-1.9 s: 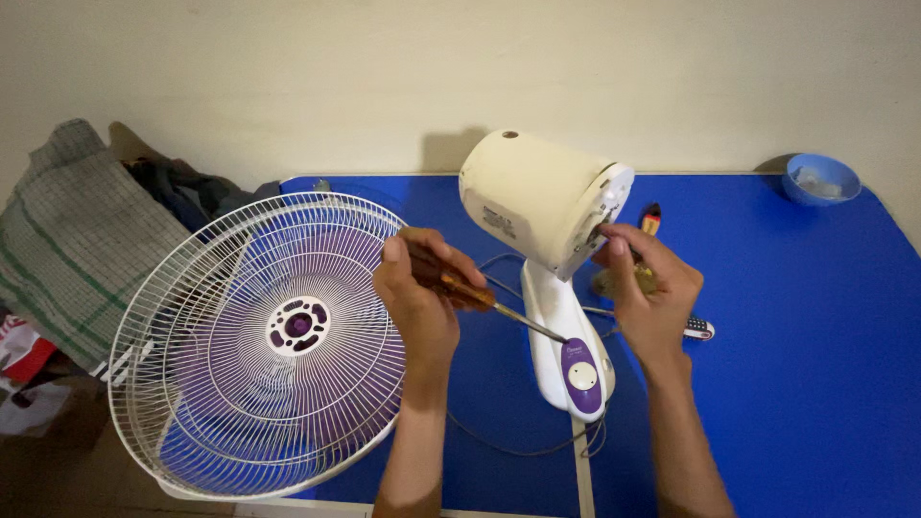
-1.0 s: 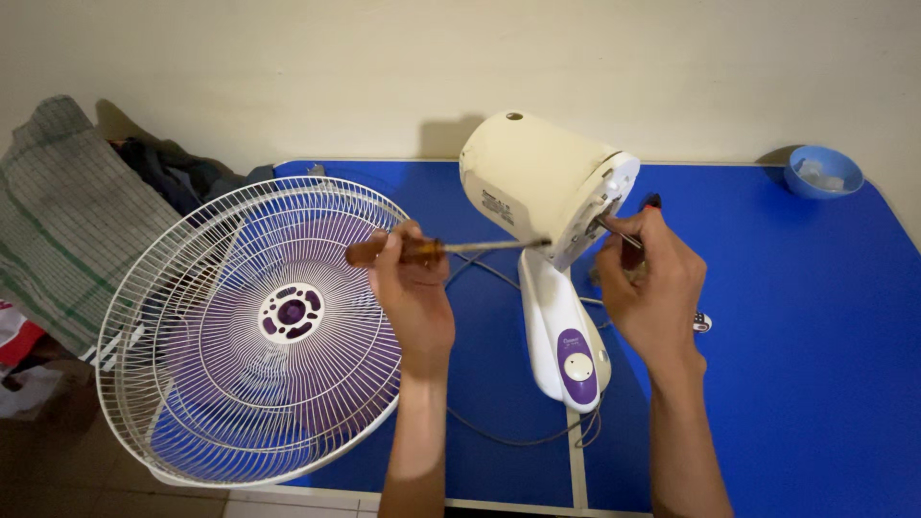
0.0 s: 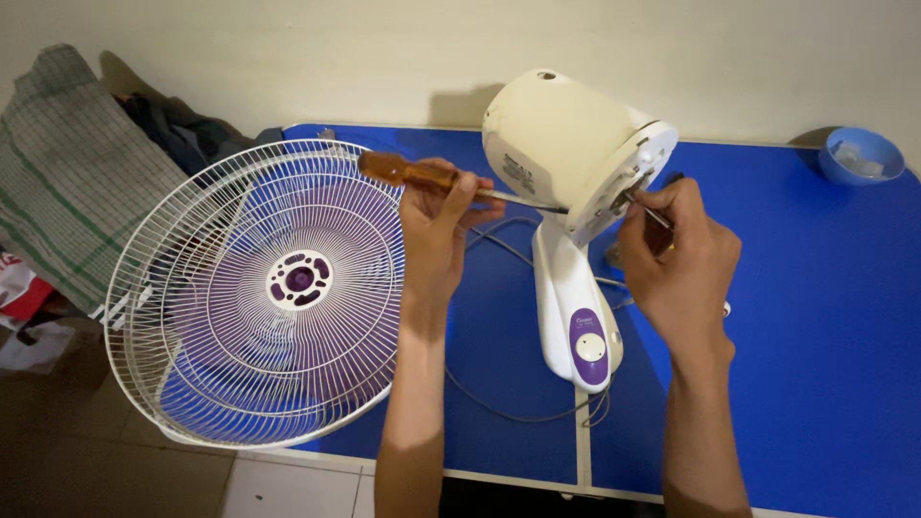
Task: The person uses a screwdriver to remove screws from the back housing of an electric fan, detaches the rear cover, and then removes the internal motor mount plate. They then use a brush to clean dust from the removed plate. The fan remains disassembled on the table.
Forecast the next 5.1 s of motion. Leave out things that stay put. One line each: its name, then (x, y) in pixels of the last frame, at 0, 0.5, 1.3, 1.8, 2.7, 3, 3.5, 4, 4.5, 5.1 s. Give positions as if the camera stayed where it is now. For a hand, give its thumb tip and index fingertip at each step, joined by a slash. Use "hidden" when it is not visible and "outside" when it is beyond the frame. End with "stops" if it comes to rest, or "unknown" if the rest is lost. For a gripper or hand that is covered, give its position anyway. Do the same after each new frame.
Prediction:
amber-handled screwdriver: (458, 183) (486, 172) (452, 230) (473, 240) (505, 199) (489, 213) (496, 202) (491, 203) (512, 196) (473, 220)
white vented rear motor cover: (558, 141) (560, 142) (574, 127) (573, 131) (566, 144) (563, 148) (579, 140) (592, 135) (583, 142) (575, 128)
left hand: (468, 178)/(460, 164) (499, 171)/(495, 159) (471, 224)/(457, 216) (490, 234)/(474, 226) (515, 194)/(524, 184) (503, 215)/(491, 197) (511, 201)/(499, 184) (512, 203)/(499, 193) (525, 200)/(529, 188) (499, 218)/(480, 198)
right hand: (634, 202)/(643, 206) (631, 200)/(647, 211) (629, 197)/(645, 212) (637, 202)/(659, 209) (632, 205)/(652, 217) (635, 209)/(655, 219) (640, 208)/(663, 218) (644, 205)/(663, 215) (640, 209)/(660, 219) (634, 200)/(655, 208)

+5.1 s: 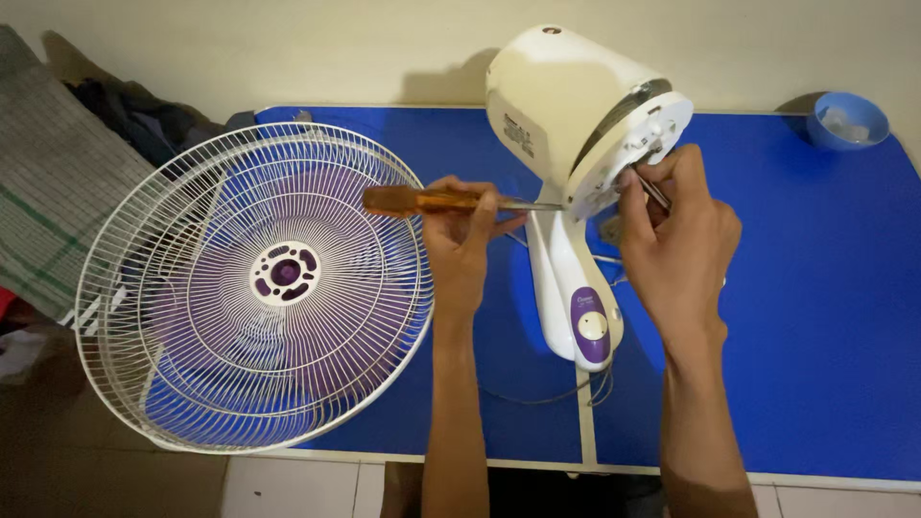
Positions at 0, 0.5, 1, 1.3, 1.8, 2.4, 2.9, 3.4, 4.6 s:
amber-handled screwdriver: (460, 203) (403, 177) (515, 140) (511, 145) (500, 146) (422, 239) (541, 347) (728, 299) (766, 277)
white and purple fan body with motor: (563, 227) (561, 225) (567, 217) (578, 219) (568, 217) (590, 231) (590, 231) (590, 231) (586, 220)
white vented rear motor cover: (561, 101) (541, 113) (530, 111) (532, 115) (521, 115) (515, 132) (515, 132) (515, 132) (583, 79)
left hand: (488, 199)/(466, 180) (456, 189)/(418, 165) (536, 124)/(524, 61) (536, 127)/(536, 88) (524, 132)/(522, 90) (440, 194)/(453, 185) (518, 306)/(568, 288) (576, 257)/(473, 217) (551, 120)/(551, 85)
right hand: (627, 172)/(649, 180) (622, 175)/(647, 164) (608, 179)/(628, 158) (543, 221)/(660, 64) (537, 216)/(627, 67) (593, 208)/(685, 97) (607, 388)/(607, 359) (743, 334)/(743, 325) (691, 97)/(649, 85)

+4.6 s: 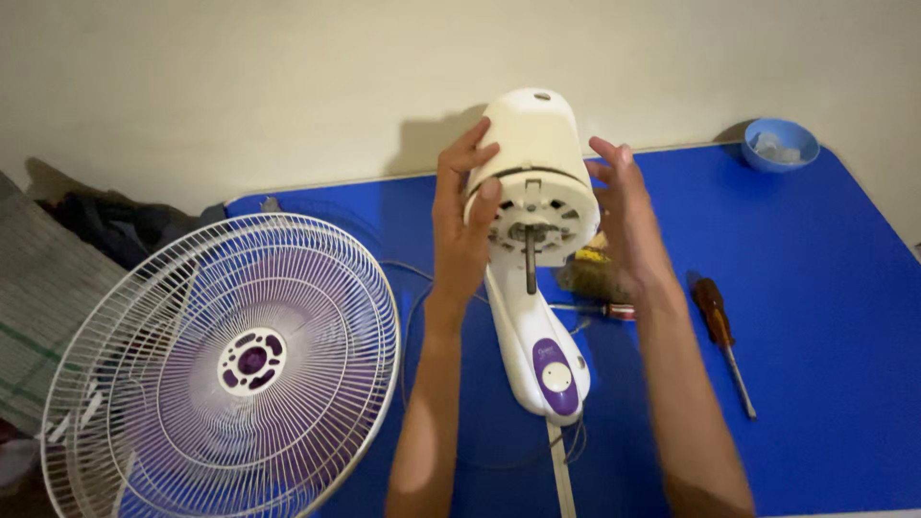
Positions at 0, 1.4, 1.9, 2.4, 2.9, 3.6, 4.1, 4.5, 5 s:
white and purple fan body with motor: (522, 273) (519, 254) (533, 227) (516, 211) (525, 236) (526, 243) (515, 226) (522, 226) (524, 226)
white vented rear motor cover: (531, 140) (573, 143) (627, 136) (656, 175) (653, 335) (667, 332) (633, 296) (680, 153) (695, 173)
left hand: (494, 182)/(495, 150) (483, 201)/(498, 143) (470, 210)/(496, 146) (476, 182)/(476, 130) (513, 214)/(502, 140) (534, 217)/(507, 148) (493, 192)/(494, 142) (493, 191)/(493, 143) (500, 195)/(497, 145)
right hand: (625, 153)/(594, 140) (632, 138)/(590, 118) (689, 132)/(621, 108) (645, 181)/(722, 130) (637, 360)/(710, 307) (570, 251)/(599, 191) (619, 321)/(653, 263) (670, 153)/(721, 113) (652, 220)/(666, 216)

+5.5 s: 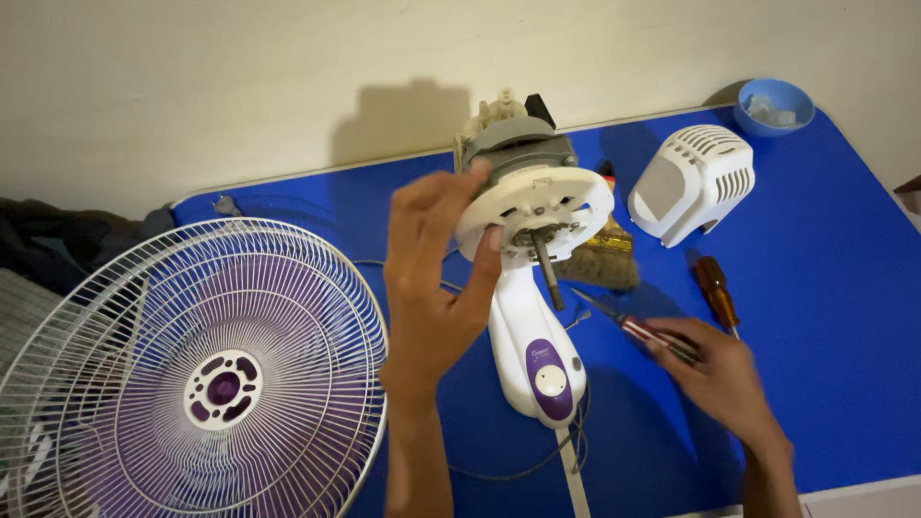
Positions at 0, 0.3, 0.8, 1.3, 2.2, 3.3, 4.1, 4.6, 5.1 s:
flag-patterned screwdriver: (638, 329) (733, 352) (744, 496) hidden (567, 443) (623, 370) hidden outside outside
white and purple fan body with motor: (517, 270) (524, 277) (532, 288) (526, 283) (523, 287) (519, 274) (530, 287) stops
left hand: (496, 232)/(473, 173) (542, 254)/(490, 178) (611, 340)/(537, 184) (608, 324)/(547, 190) (589, 301)/(540, 192) (534, 255)/(538, 204) (517, 351)/(542, 317) (479, 395)/(517, 383) (404, 427)/(450, 408)
right hand: (657, 347)/(657, 322) (770, 361)/(764, 356) (711, 414)/(738, 411) (689, 386)/(716, 382) (661, 382)/(678, 373) (669, 350)/(670, 299) (598, 435)/(601, 365) (563, 473)/(544, 419) (526, 517)/(536, 453)

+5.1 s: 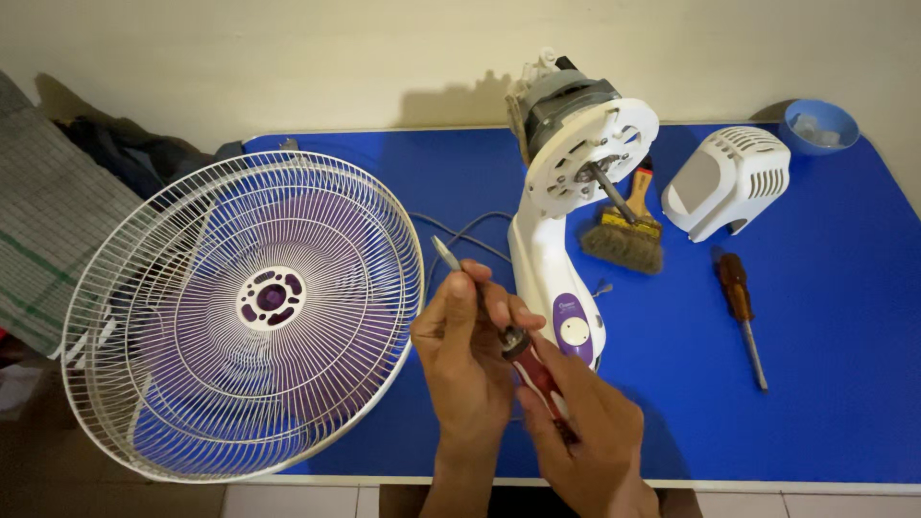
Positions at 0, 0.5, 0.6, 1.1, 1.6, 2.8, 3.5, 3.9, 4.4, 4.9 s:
flag-patterned screwdriver: (518, 348) (612, 371) (626, 362) (627, 365) (605, 367) (568, 360) (655, 259) (656, 254) (662, 259) (665, 257)
left hand: (449, 279)/(486, 273) (530, 319)/(542, 295) (545, 319)/(553, 298) (559, 363)/(567, 342) (444, 270)/(505, 258) (468, 234)/(493, 259) (570, 160)/(573, 73) (576, 158)/(582, 90) (586, 165)/(586, 103) unknown
right hand: (534, 399)/(548, 345) (611, 396)/(619, 358) (626, 383)/(626, 352) (639, 384)/(630, 349) (624, 382)/(629, 356) (572, 389)/(580, 347) (662, 291)/(689, 255) (665, 287)/(691, 253) (668, 289)/(697, 259) (669, 290)/(701, 262)

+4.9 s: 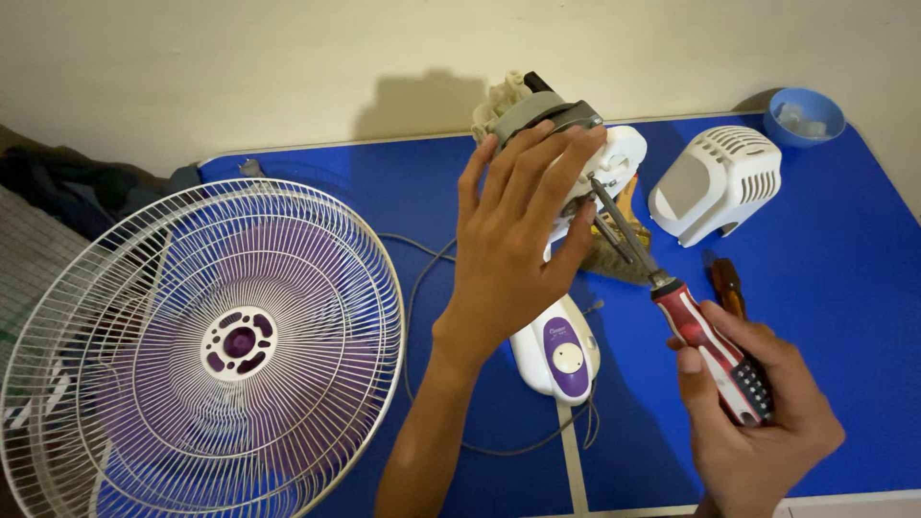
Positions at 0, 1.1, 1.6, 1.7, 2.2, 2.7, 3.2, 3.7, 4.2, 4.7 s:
flag-patterned screwdriver: (676, 302) (672, 308) (655, 299) (657, 305) (682, 298) (730, 275) (677, 209) (739, 188) (718, 196) (672, 219)
white and purple fan body with motor: hidden (554, 251) (537, 257) (540, 257) (538, 244) (535, 221) (531, 200) (540, 194) (551, 178) (554, 182)
right hand: (683, 340)/(718, 309) (700, 364)/(788, 341) (664, 359)/(696, 324) (659, 357)/(693, 322) (697, 343)/(716, 323) (749, 314)/(769, 292) (690, 245)/(708, 186) (769, 216)/(789, 175) (749, 235)/(760, 193) (698, 255)/(703, 217)

